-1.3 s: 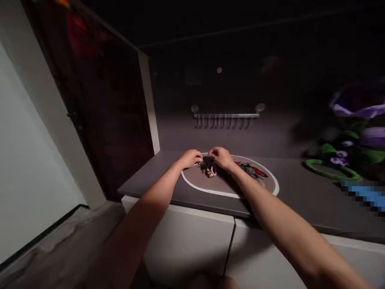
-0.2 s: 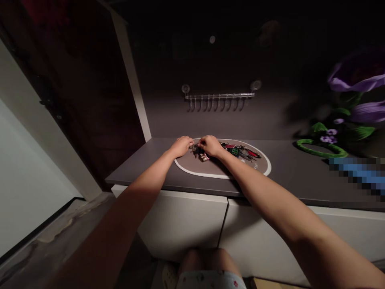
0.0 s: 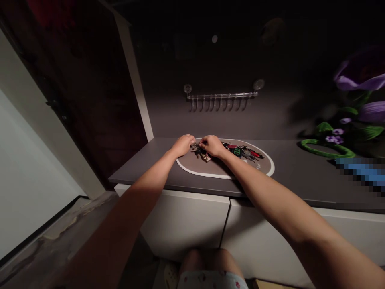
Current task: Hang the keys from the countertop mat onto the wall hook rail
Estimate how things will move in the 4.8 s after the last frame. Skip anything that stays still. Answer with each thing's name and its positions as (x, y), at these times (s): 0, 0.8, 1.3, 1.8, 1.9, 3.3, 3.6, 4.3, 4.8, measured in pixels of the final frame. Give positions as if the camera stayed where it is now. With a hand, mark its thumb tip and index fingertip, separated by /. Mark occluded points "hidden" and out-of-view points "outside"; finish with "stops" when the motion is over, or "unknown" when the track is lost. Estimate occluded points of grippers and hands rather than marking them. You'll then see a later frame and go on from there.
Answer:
key bunch with brown fob: (196, 149) (194, 145) (194, 142) (199, 139) (200, 139) (193, 116) (192, 117) (194, 118) (193, 121)
left hand: (194, 141)/(195, 143) (194, 132)/(196, 135) (189, 131)/(192, 132) (195, 132)/(198, 132) (196, 132)/(198, 133) (185, 128)/(189, 130) (185, 128)/(189, 130) (187, 130)/(190, 134) (203, 138)/(203, 141)
right hand: (201, 144)/(200, 145) (195, 141)/(195, 140) (197, 136)/(196, 135) (200, 130)/(199, 130) (200, 130)/(199, 131) (195, 104)/(195, 106) (196, 106)/(195, 108) (197, 110)/(196, 112) (210, 133)/(209, 132)

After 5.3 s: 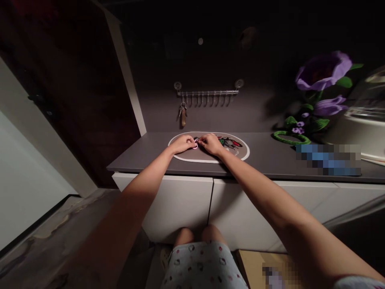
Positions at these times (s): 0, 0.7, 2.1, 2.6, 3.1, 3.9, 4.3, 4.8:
single black-headed key: hidden (195, 140) (197, 137) (200, 134) (196, 117) (189, 108) (188, 109) (187, 110)
left hand: (197, 145)/(195, 145) (193, 139)/(194, 138) (194, 140)/(196, 135) (191, 133)/(193, 136) (189, 132)/(190, 135) stops
right hand: (199, 141)/(197, 142) (198, 140)/(197, 141) (201, 133)/(200, 134) (201, 128)/(202, 130) (197, 111)/(197, 113) (190, 102)/(189, 103) (192, 105)/(190, 106) (196, 112)/(195, 113)

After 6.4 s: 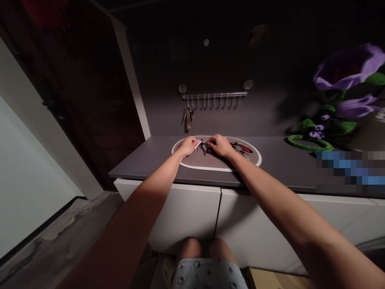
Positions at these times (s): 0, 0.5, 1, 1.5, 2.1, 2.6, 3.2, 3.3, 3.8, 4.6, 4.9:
key bunch with pink loop: (200, 145) (200, 139) (201, 137) (200, 138) (201, 145) (198, 144) (199, 129) (197, 125) (196, 115) stops
left hand: (199, 141)/(197, 147) (201, 134)/(200, 137) (201, 133)/(200, 135) (197, 136)/(197, 136) (204, 135)/(205, 134) (202, 132)/(202, 133) (192, 130)/(194, 130) (191, 131)/(193, 131) (191, 132)/(194, 133) (191, 134)/(194, 135) (192, 135)/(195, 136)
right hand: (209, 143)/(207, 144) (206, 139)/(206, 139) (209, 135)/(207, 135) (208, 133)/(208, 135) (207, 131)/(208, 133) (205, 133)/(206, 133) (202, 118)/(205, 121) (201, 113)/(204, 116) (201, 105)/(200, 106) (201, 108)/(201, 110) (202, 113)/(203, 111)

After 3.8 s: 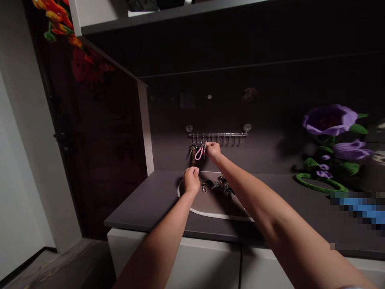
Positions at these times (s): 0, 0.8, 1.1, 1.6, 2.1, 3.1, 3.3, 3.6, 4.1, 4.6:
left hand: (197, 170)/(199, 170) (196, 171)/(199, 172) (197, 172)/(200, 173) (202, 175)/(204, 175) (202, 178)/(202, 180) (202, 181)/(203, 183) (201, 179)/(202, 180) (202, 176)/(204, 177) (204, 173)/(204, 174) (207, 173)/(205, 174)
right hand: (205, 143)/(205, 144) (205, 146)/(205, 147) (206, 150)/(207, 149) (212, 161)/(212, 161) (213, 180)/(211, 181) (211, 183)/(208, 183) (211, 183)/(208, 183) (211, 182)/(208, 182) (210, 176)/(208, 176) (210, 174)/(211, 175)

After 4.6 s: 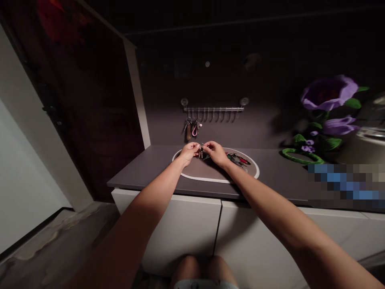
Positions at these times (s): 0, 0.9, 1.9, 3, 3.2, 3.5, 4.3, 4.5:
small silver keys on ring: (200, 153) (203, 137) (203, 124) (202, 127) stops
left hand: (201, 145)/(199, 146) (198, 148)/(201, 149) (198, 149)/(200, 150) (199, 151)/(201, 151) (202, 151)/(204, 151) (206, 152)/(205, 153) (205, 149)/(206, 150) (206, 147)/(206, 148)
right hand: (203, 147)/(204, 148) (206, 131)/(207, 132) (206, 120)/(205, 120) (211, 141)/(210, 140) (211, 150)/(209, 148) stops

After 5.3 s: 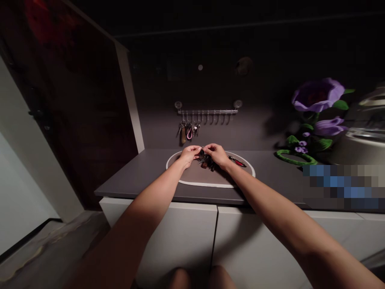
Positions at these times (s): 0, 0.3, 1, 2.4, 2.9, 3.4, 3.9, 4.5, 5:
dark keys on ring: (202, 154) (202, 152) (203, 126) stops
left hand: (202, 148)/(201, 148) (202, 147)/(202, 147) (199, 149)/(200, 150) (199, 150)/(201, 150) (202, 153)/(203, 152) (206, 156)/(204, 158) (203, 157)/(204, 159) (204, 153)/(204, 154) (203, 149)/(203, 149)
right hand: (204, 149)/(204, 150) (203, 148)/(204, 148) (207, 121)/(206, 123) (206, 124)/(205, 126) (209, 138)/(208, 138) (210, 155)/(208, 155) (209, 157)/(207, 157) (209, 156)/(207, 156) (208, 151)/(206, 151)

